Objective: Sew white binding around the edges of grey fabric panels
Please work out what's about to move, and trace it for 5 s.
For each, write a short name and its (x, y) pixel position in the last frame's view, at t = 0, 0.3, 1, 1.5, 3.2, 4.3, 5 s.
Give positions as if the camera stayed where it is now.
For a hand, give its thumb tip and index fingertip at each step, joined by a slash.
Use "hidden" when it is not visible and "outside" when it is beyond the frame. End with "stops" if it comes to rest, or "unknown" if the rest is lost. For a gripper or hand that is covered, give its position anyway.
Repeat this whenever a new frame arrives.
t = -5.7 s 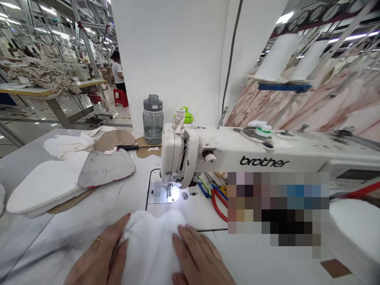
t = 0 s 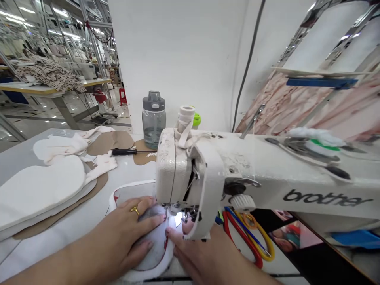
grey template panel with red marks: (140, 226) (141, 218) (140, 214) (141, 207) (123, 236) (132, 216) (134, 204)
white padded fabric piece: (141, 228) (142, 221) (142, 217) (141, 210) (124, 238) (132, 217) (134, 206)
left hand: (145, 236)/(164, 219) (148, 227)/(161, 213) (150, 223)/(160, 210) (149, 221)/(164, 223) unknown
right hand: (176, 250)/(168, 234) (172, 233)/(170, 227) (189, 213)/(183, 232) (173, 251)/(166, 231) (175, 246)/(166, 228) (175, 244)/(171, 236) (175, 242)/(183, 251)

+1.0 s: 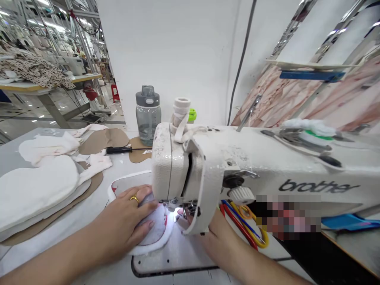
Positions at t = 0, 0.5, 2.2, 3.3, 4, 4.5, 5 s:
grey template panel with red marks: (138, 212) (139, 205) (121, 235) (130, 214) (131, 202) (124, 211) (123, 241)
white padded fabric piece: (140, 215) (139, 207) (123, 236) (130, 216) (131, 204) (124, 213) (125, 242)
left hand: (149, 220)/(159, 207) (147, 218)/(163, 219) unknown
right hand: (188, 208)/(182, 227) (172, 246)/(165, 227) (174, 241)/(165, 224) (174, 239)/(170, 231) (175, 237)/(183, 245) (174, 233)/(174, 228) (174, 236)/(170, 225)

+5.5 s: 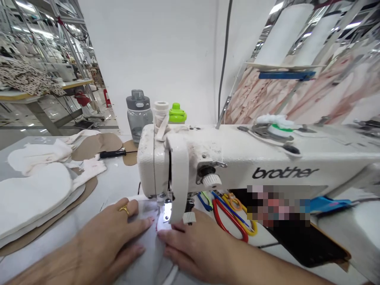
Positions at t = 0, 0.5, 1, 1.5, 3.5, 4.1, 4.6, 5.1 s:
grey template panel with red marks: (135, 249) (147, 253) (140, 249) (137, 237) (130, 202) (127, 209) (119, 222) (116, 227)
white padded fabric piece: (137, 250) (148, 254) (140, 251) (137, 239) (130, 203) (127, 211) (119, 224) (116, 229)
left hand: (138, 240)/(152, 225) (149, 241)/(156, 216) (150, 223)/(155, 207) (158, 273)/(161, 230) (130, 211)/(155, 208) unknown
right hand: (165, 247)/(164, 237) (172, 235)/(175, 239) (172, 226)/(177, 229) (173, 226)/(176, 225) (166, 230)/(172, 233) (167, 232)/(162, 226) (170, 230)/(172, 232) (169, 232)/(172, 233)

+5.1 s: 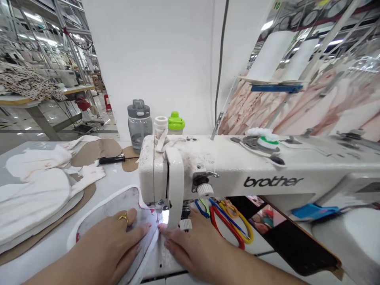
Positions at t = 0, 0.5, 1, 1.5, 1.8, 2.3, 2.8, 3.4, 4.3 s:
grey template panel with red marks: (114, 236) (115, 239) (116, 239) (119, 233) (118, 224) (120, 218) (119, 221) (114, 235) (115, 243)
white padded fabric piece: (114, 237) (115, 240) (116, 240) (119, 234) (118, 226) (120, 220) (119, 223) (114, 236) (116, 244)
left hand: (134, 239)/(145, 235) (134, 258)/(148, 230) (145, 249)/(153, 222) (139, 259)/(152, 224) (143, 245)/(157, 244) (146, 232)/(159, 227) (142, 227)/(155, 220) (142, 231)/(156, 224) (145, 244)/(154, 226)
right hand: (167, 240)/(170, 242) (164, 245)/(158, 234) (165, 250)/(165, 245) (166, 250)/(167, 244) (166, 243)/(168, 242) (167, 240)/(170, 242) (169, 237)/(170, 238) (165, 241)/(162, 233) (168, 238)/(166, 235)

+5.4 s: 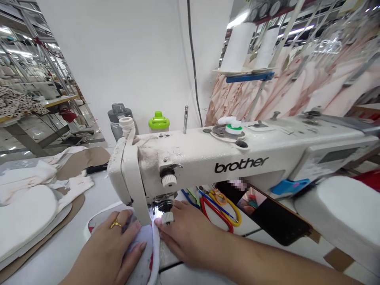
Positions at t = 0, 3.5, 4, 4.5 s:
grey template panel with red marks: (122, 249) (66, 227) stops

